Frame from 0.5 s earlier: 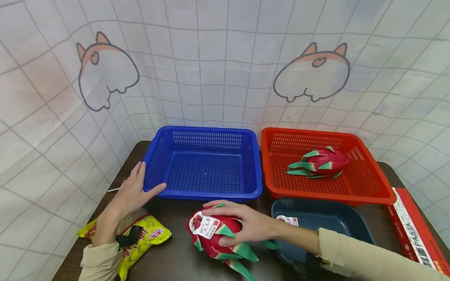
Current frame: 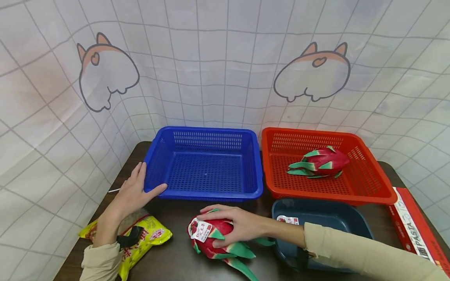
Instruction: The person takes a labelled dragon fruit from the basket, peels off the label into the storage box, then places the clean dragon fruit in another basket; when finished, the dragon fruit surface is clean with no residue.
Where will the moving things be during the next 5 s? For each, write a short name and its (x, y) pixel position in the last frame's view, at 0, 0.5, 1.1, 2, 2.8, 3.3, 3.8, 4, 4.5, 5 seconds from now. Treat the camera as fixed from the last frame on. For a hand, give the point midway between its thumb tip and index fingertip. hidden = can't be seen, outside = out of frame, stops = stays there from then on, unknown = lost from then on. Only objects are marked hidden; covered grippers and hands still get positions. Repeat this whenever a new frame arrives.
white fruit label sticker: (200, 229) (200, 229) (200, 229) (200, 229) (200, 229) (200, 229) (200, 229) (200, 229) (209, 234) (208, 234)
right hand: (205, 227) (201, 222) (209, 225) (223, 226) (225, 225) (228, 222) (211, 225) (209, 226) (206, 229) (206, 224)

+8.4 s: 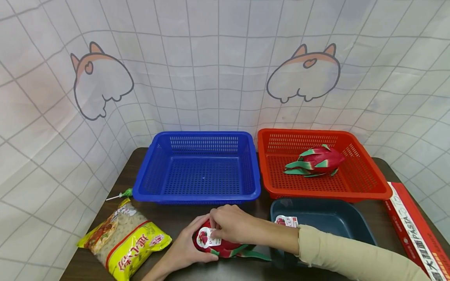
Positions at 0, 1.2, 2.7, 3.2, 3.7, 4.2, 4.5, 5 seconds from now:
white fruit label sticker: (208, 237) (208, 239) (210, 237) (211, 237) (222, 219) (306, 226) (315, 229) (314, 230)
right hand: (214, 230) (213, 227) (211, 226) (211, 227) (228, 208) (300, 216) (310, 220) (310, 225)

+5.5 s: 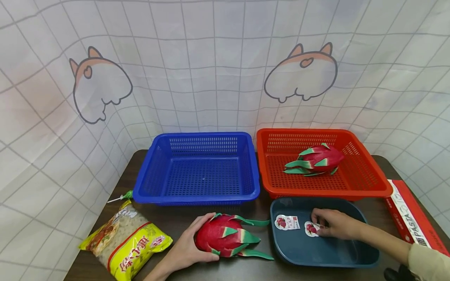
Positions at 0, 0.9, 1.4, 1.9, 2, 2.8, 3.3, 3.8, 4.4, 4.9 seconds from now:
red dragon fruit with green leaves: (223, 236) (223, 236) (223, 236) (223, 237) (223, 237) (218, 242) (216, 241) (232, 222) (290, 178) (311, 164)
left hand: (217, 228) (217, 229) (217, 231) (218, 233) (218, 233) (211, 238) (210, 236) (225, 219) (278, 176) (299, 163)
right hand: (311, 226) (330, 194) (392, 175) (370, 182) stops

